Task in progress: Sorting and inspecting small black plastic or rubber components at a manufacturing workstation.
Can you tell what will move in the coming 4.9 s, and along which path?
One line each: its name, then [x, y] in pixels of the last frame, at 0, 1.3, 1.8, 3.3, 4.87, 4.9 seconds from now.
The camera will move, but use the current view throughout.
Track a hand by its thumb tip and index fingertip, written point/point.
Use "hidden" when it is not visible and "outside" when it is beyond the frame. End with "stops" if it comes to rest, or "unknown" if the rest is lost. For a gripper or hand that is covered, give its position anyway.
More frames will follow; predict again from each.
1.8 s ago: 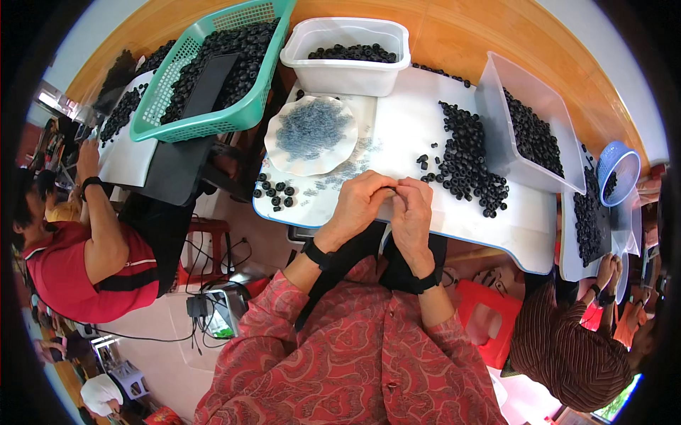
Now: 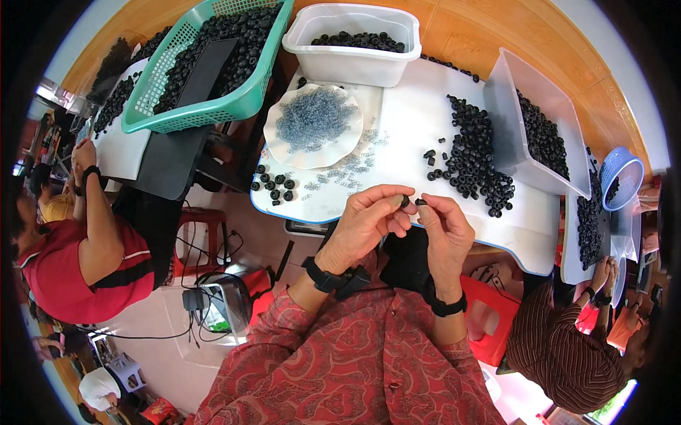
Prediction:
small black plastic insert: [420, 202] [412, 203] hidden [402, 207] hidden hidden
left hand: [393, 197]/[410, 191] [391, 202]/[404, 190] [393, 203]/[404, 191] [387, 204]/[396, 195] [384, 186]/[388, 179] [384, 186]/[389, 179]

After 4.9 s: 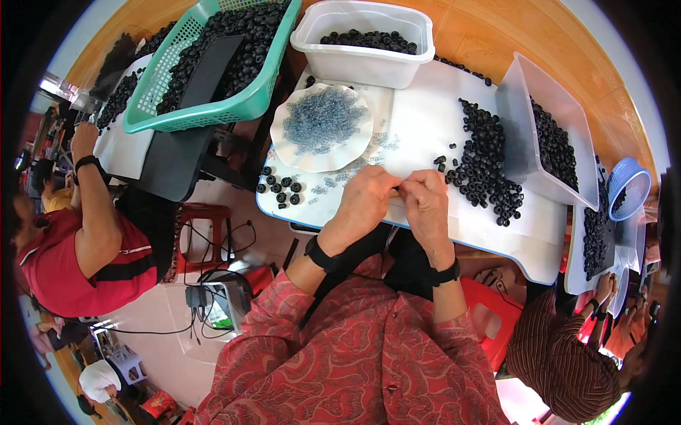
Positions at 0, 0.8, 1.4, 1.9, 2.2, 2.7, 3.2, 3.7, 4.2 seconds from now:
right hand: [406, 192]/[403, 189] [405, 184]/[407, 178] [361, 201]/[369, 169] [380, 196]/[382, 171] [416, 189]/[417, 183] [399, 184]/[401, 185] [401, 190]/[406, 193] [397, 186]/[400, 187] [403, 184]/[402, 186]

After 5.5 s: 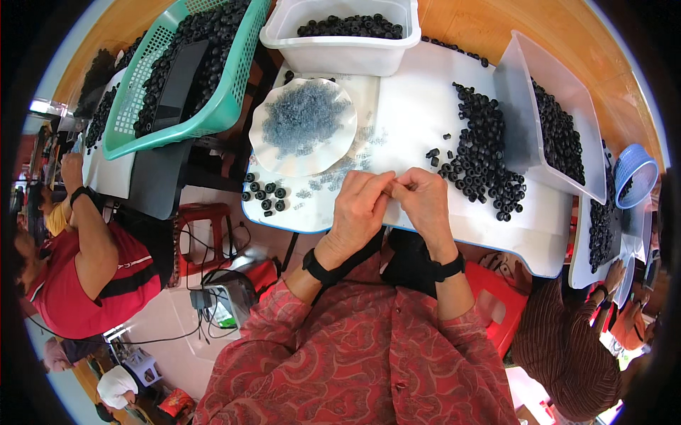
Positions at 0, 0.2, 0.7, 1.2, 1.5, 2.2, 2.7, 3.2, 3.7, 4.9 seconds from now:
black round plastic cap: hidden hidden hidden hidden [385, 187] [382, 182] [392, 193] [403, 207] [409, 216] hidden
left hand: [382, 193]/[393, 173] [382, 193]/[393, 171] [426, 173]/[428, 158] [430, 186]/[432, 170] [383, 161]/[392, 147] [380, 190]/[384, 172] [391, 203]/[393, 184] [402, 217]/[404, 197] [408, 225]/[412, 206] [423, 104]/[425, 104]
right hand: [388, 183]/[397, 186] [388, 182]/[395, 184] [397, 185]/[402, 184] [396, 186]/[401, 181] [392, 183]/[394, 188] [401, 179]/[397, 180] [407, 205]/[403, 195] [416, 214]/[412, 211] [423, 220]/[419, 223] [422, 203]/[428, 204]

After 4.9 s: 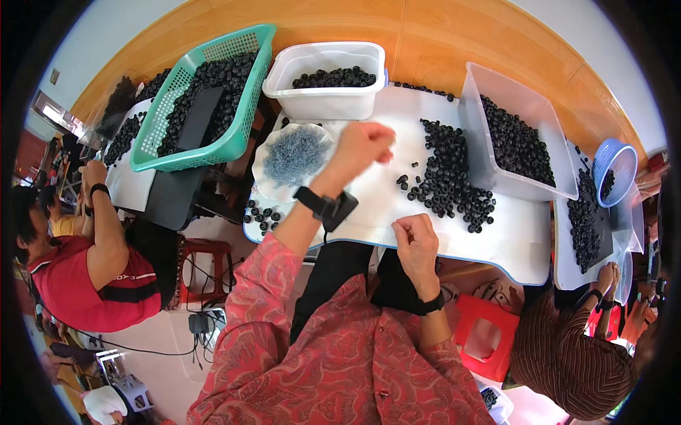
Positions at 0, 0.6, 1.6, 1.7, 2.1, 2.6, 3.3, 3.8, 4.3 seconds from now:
black round plastic cap: [404, 177] [389, 184] [396, 218] [395, 219] [394, 221] [380, 215] [366, 213] stops
small black plastic insert: hidden hidden hidden hidden [400, 224] [400, 221] [390, 198] hidden hidden
left hand: [388, 138]/[391, 139] [388, 189]/[396, 182] [394, 222]/[400, 210] [393, 223]/[399, 211] [391, 226]/[397, 214] [376, 219]/[384, 208] [360, 213]/[369, 205] stops
right hand: [397, 225]/[402, 225] [397, 226]/[401, 227] [401, 228]/[403, 223] [402, 228]/[403, 223] [404, 228]/[404, 225] [405, 226]/[405, 224] [396, 200]/[396, 196] [381, 173]/[370, 159] [378, 175]/[379, 171]

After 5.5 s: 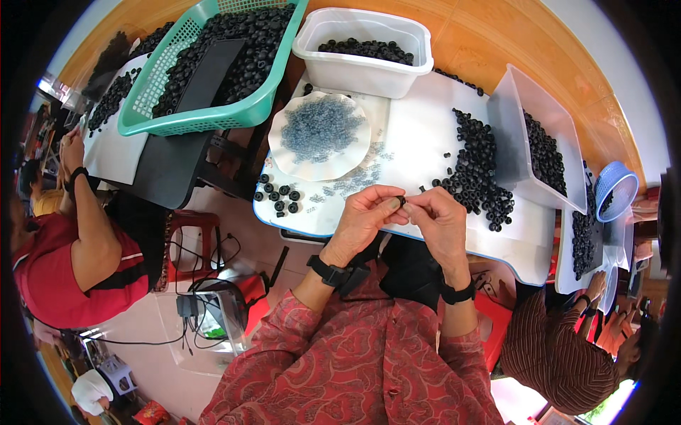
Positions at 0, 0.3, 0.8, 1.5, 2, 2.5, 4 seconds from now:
black round plastic cap: [401, 201] [402, 205] [399, 207] [398, 208] [398, 205] [401, 206] [417, 220]
small black plastic insert: [422, 188] [422, 188] [422, 188] [422, 188] [425, 192] [423, 209] [428, 217]
left hand: [393, 201]/[401, 192] [394, 205]/[402, 196] [392, 207]/[403, 199] [390, 206]/[401, 201] [390, 204]/[400, 197] [392, 204]/[403, 198] [408, 216]/[420, 210]
right hand: [409, 206]/[409, 201] [408, 208]/[411, 206] [406, 210]/[404, 210] [431, 206]/[432, 196] [427, 196]/[425, 190] [424, 213]/[421, 200] [427, 223]/[427, 208]

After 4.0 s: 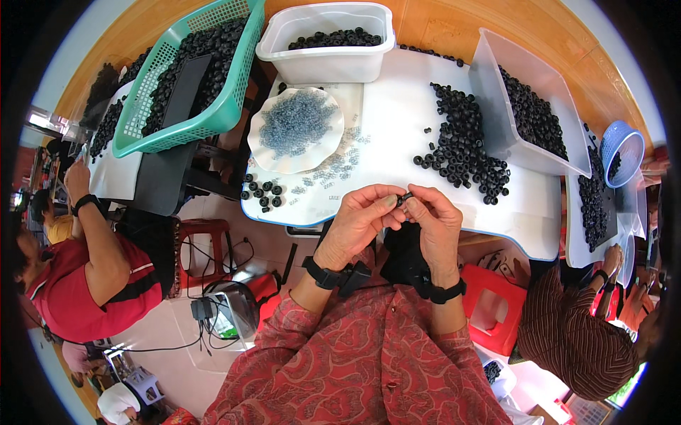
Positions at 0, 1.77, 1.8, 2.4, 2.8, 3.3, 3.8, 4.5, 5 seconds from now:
left hand: [390, 197]/[403, 190] [387, 195]/[398, 186] [387, 195]/[398, 186] [386, 201]/[394, 189] [384, 200]/[390, 191] [389, 184]/[392, 180] [389, 184]/[392, 179] [392, 191]/[394, 182] [396, 198]/[396, 187]
right hand: [411, 202]/[409, 186] [405, 201]/[406, 193] [405, 201]/[405, 193] [402, 204]/[404, 196] [399, 203]/[401, 196] [397, 190]/[397, 183] [399, 189]/[396, 183] [390, 190]/[388, 167] [384, 192]/[376, 164]

